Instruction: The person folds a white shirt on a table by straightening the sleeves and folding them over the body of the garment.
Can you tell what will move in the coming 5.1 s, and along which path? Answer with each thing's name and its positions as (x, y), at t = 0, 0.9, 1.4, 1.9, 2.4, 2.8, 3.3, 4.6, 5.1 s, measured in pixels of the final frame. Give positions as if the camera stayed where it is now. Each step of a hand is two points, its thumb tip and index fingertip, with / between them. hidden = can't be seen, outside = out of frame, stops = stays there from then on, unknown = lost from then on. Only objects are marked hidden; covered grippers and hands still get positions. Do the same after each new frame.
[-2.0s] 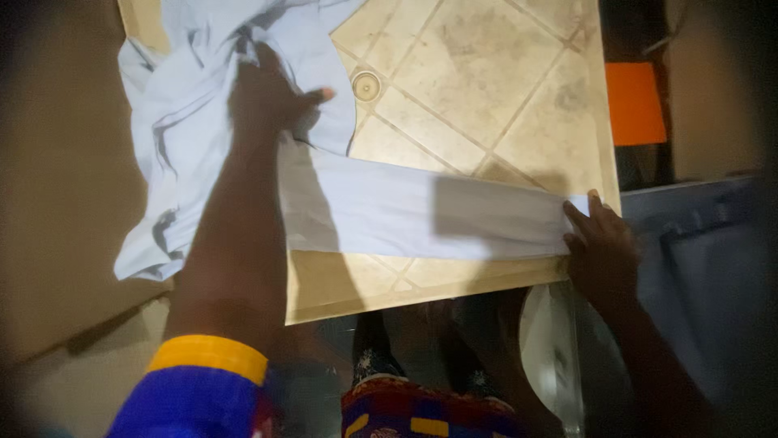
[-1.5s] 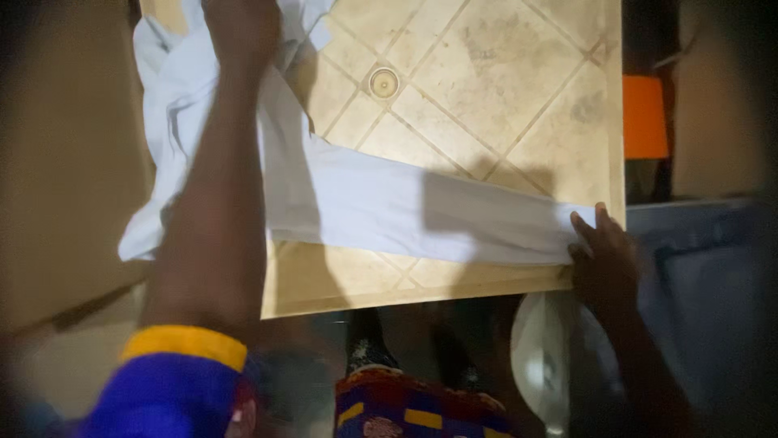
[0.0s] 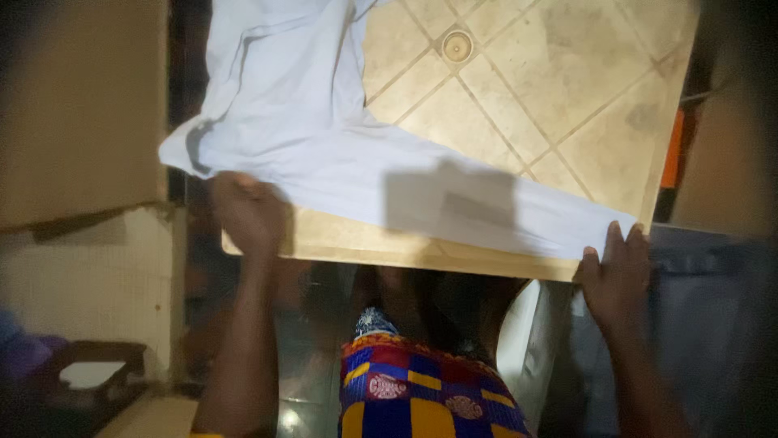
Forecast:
white long-sleeved shirt: (319, 128) (300, 104) (320, 34) (357, 63) (352, 64) (340, 59) (318, 45) (304, 56) (313, 62)
left hand: (250, 173)/(250, 188) (360, 118)/(358, 104) (358, 56)/(345, 58) (489, 157)/(477, 99) (489, 155)/(473, 96) (494, 159)/(478, 98) (397, 131)/(376, 74) (349, 141)/(353, 100) (344, 145)/(336, 99)
right hand: (589, 250)/(618, 225) (604, 229)/(625, 210) (678, 159)/(704, 142) (477, 178)/(509, 128) (483, 147)/(525, 96) (575, 127)/(636, 85) (575, 127)/(627, 86) (582, 124)/(631, 87) (360, 150)/(383, 95)

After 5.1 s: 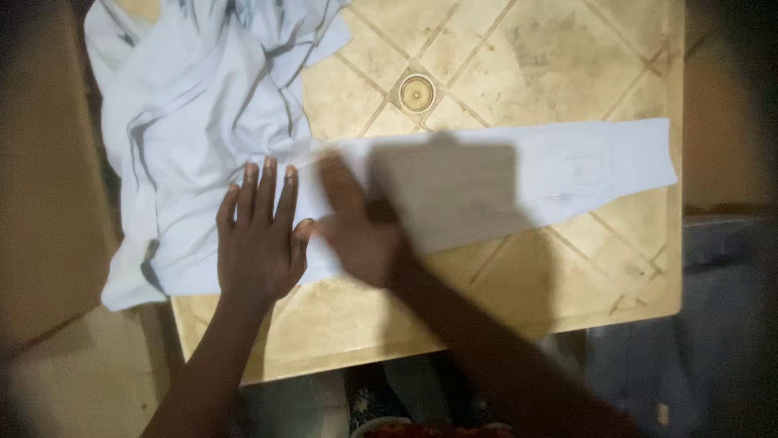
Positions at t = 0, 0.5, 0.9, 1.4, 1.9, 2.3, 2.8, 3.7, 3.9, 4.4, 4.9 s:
white long-sleeved shirt: (261, 140) (247, 132) (263, 136) (274, 133) (267, 123) (256, 147) (251, 161) (253, 153) (250, 143) (251, 144) (241, 102)
left hand: (310, 219)/(293, 171) (305, 215)/(283, 167) (325, 223)/(290, 162) (322, 220)/(287, 161) (289, 203)/(294, 188) (277, 210)/(269, 176) (153, 206)/(207, 182) (308, 250)/(271, 193) (311, 248)/(276, 191) (310, 217)/(313, 177) (332, 178)/(300, 120)
right hand: (329, 217)/(343, 158) (465, 170)/(509, 108) (333, 241)/(348, 174) (490, 164)/(550, 113) (459, 170)/(505, 115) (356, 202)/(387, 144) (422, 192)/(466, 139) (422, 160)/(481, 119) (302, 205)/(321, 139) (310, 187)/(325, 131) (444, 145)/(477, 90)

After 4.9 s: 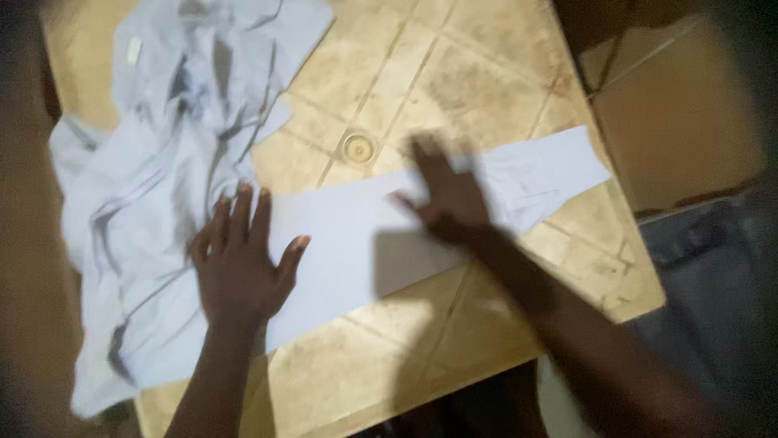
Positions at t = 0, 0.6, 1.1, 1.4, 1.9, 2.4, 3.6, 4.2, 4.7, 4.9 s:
white long-sleeved shirt: (207, 183) (208, 182) (207, 190) (201, 191) (196, 184) (172, 232) (221, 271) (224, 270) (222, 262) (207, 273)
left hand: (305, 234)/(265, 188) (303, 233)/(262, 189) (303, 240)/(262, 197) (294, 241)/(258, 199) (294, 238)/(258, 196) (279, 235)/(253, 197) (231, 390)/(222, 393) (318, 350)/(284, 317) (320, 351)/(281, 319) (311, 362)/(269, 335)
right hand: (403, 182)/(420, 130) (406, 232)/(424, 171) (523, 197)/(556, 148) (577, 181)/(618, 163) (569, 182)/(597, 173) (328, 433)/(322, 405) (379, 286)/(358, 251) (324, 346)/(304, 290) (334, 287)/(326, 232) (332, 302)/(318, 245)

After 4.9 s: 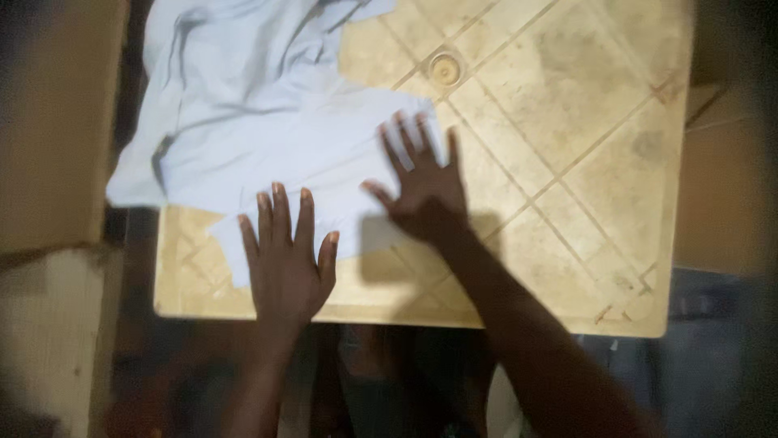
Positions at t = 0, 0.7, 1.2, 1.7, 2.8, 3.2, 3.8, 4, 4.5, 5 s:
white long-sleeved shirt: (274, 109) (298, 123) (292, 125) (284, 125) (276, 75) (291, 80) (307, 95) (308, 93) (319, 89) (311, 76)
left hand: (329, 234)/(302, 193) (278, 251)/(263, 251) (269, 244)/(257, 250) (335, 230)/(320, 187) (287, 210)/(256, 171) (288, 212)/(255, 170) (304, 224)/(280, 227) (383, 248)/(364, 244) (303, 233)/(302, 227) (231, 194)/(233, 212)
right hand: (366, 193)/(377, 135) (380, 180)/(397, 127) (377, 180)/(394, 129) (375, 181)/(393, 127) (437, 118)/(468, 65) (432, 237)/(435, 208) (452, 301)/(450, 283) (439, 251)/(419, 237) (535, 220)/(530, 221) (472, 228)/(476, 233)

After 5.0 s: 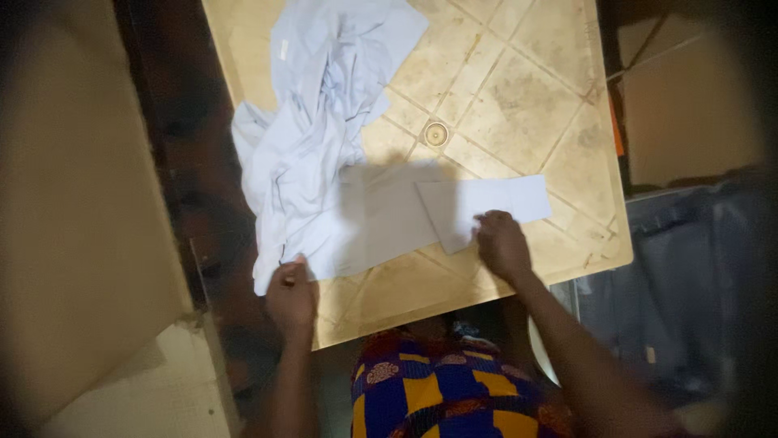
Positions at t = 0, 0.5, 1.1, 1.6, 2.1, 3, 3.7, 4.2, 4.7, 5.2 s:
white long-sleeved shirt: (328, 164) (304, 171) (369, 188) (371, 175) (365, 151) (449, 138) (474, 169) (465, 156) (485, 189) (493, 182)
left hand: (305, 265)/(309, 276) (244, 266)/(234, 281) (457, 286)/(426, 273) (407, 262)/(412, 249) (305, 186)/(316, 174) (505, 226)/(488, 212) (446, 134)/(489, 119) (453, 160)/(451, 150) (512, 220)/(496, 183) (490, 208)/(486, 188)
right hand: (476, 228)/(479, 230) (502, 263)/(499, 243) (483, 255)/(487, 234) (475, 260)/(459, 246) (510, 244)/(538, 204) (509, 225)/(498, 211) (516, 271)/(516, 242) (507, 273)/(510, 243) (575, 188)/(533, 171) (628, 210)/(622, 184)

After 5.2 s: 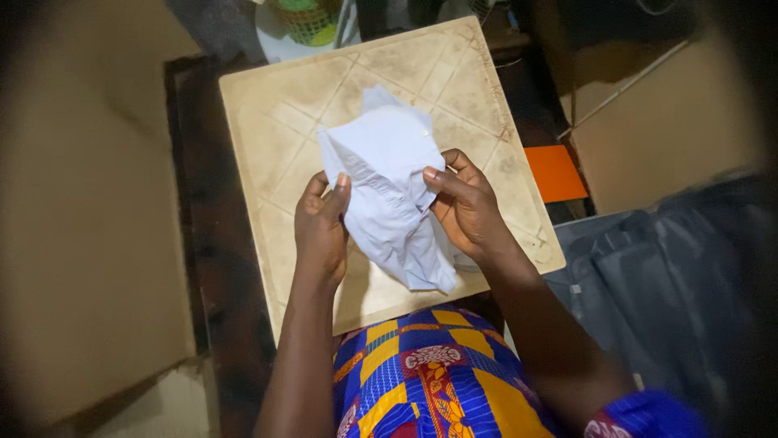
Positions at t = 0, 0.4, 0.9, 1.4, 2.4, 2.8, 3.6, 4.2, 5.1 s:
white long-sleeved shirt: (389, 189) (392, 190) (390, 187) (378, 196) (426, 178) (416, 185) (387, 196) (383, 164) (358, 183)
left hand: (344, 178)/(350, 172) (359, 176)/(351, 158) (373, 174)/(358, 169) (349, 155)/(338, 163) (385, 175)/(392, 178) (391, 188)/(354, 149) (325, 166)/(367, 154) (384, 222)/(368, 194) (310, 179)/(338, 170)
right hand: (431, 171)/(433, 159) (414, 172)/(423, 157) (387, 199)/(400, 151) (370, 231)/(375, 179) (491, 118)/(440, 108) (437, 160)/(439, 145) (410, 180)/(388, 163) (360, 218)/(353, 216) (378, 205)/(400, 146)

